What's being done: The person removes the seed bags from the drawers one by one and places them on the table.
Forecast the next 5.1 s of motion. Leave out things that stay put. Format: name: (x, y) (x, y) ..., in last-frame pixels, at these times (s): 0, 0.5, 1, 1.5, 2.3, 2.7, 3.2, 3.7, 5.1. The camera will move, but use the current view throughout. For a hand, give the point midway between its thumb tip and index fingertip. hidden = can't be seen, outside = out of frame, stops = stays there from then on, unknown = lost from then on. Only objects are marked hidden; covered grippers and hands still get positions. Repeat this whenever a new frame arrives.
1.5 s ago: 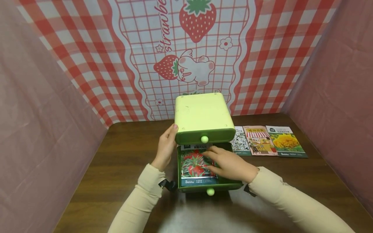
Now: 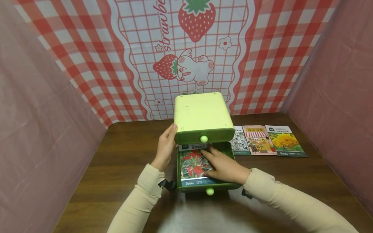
red balsam flower seed packet: (196, 165) (197, 165) (196, 165) (197, 165) (200, 160) (206, 165) (216, 176) (241, 158) (253, 170)
right hand: (206, 160) (210, 150) (213, 153) (212, 161) (217, 157) (224, 160) (231, 168) (255, 153) (262, 168)

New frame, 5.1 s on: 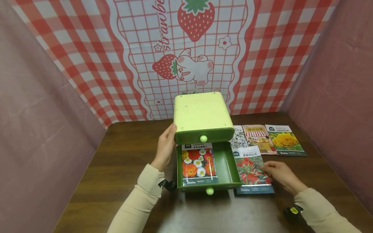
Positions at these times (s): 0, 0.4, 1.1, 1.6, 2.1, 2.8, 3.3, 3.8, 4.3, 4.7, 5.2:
red balsam flower seed packet: (252, 170) (248, 175) (245, 175) (245, 177) (243, 185) stops
right hand: (262, 168) (259, 173) (259, 176) (259, 176) (259, 162) (225, 152) (211, 157) (208, 163) (206, 164) (206, 161) (207, 154)

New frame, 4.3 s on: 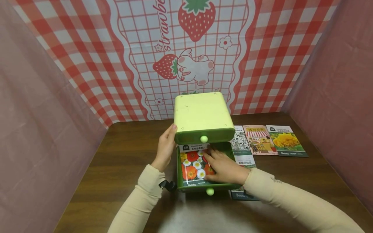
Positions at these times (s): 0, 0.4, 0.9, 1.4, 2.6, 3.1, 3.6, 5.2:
orange and white poppy seed packet: (198, 165) (196, 165) (196, 165) (197, 166) (197, 164) (200, 161) (208, 157) hidden
right hand: (206, 164) (206, 161) (208, 155) (211, 151) (211, 163) (214, 159) (225, 155) unknown

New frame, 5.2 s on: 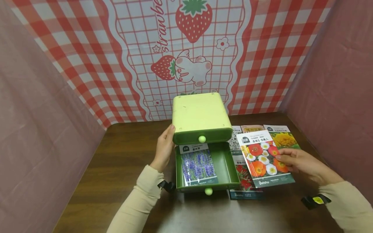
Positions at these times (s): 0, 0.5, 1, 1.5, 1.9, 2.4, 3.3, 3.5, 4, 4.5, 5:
orange and white poppy seed packet: hidden (267, 160) (267, 166) (270, 168) (272, 172) (272, 172) (271, 169) stops

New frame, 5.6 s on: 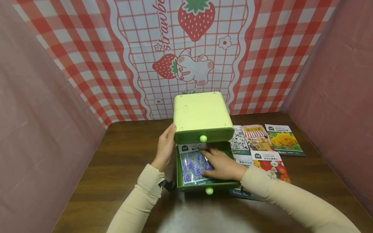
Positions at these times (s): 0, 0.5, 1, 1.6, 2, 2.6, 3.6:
lavender seed packet: (197, 166) (196, 166) (196, 165) (196, 164) (195, 164) (197, 163) (219, 169)
right hand: (204, 160) (205, 160) (207, 154) (212, 154) (210, 161) (211, 158) (232, 162)

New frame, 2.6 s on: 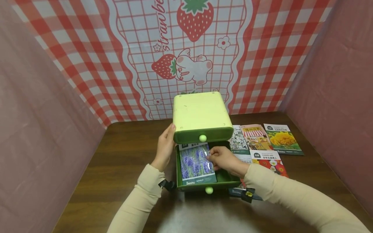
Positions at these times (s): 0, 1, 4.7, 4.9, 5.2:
lavender seed packet: (197, 162) (218, 169) hidden (297, 173) (297, 173)
right hand: (211, 158) (232, 161) unknown

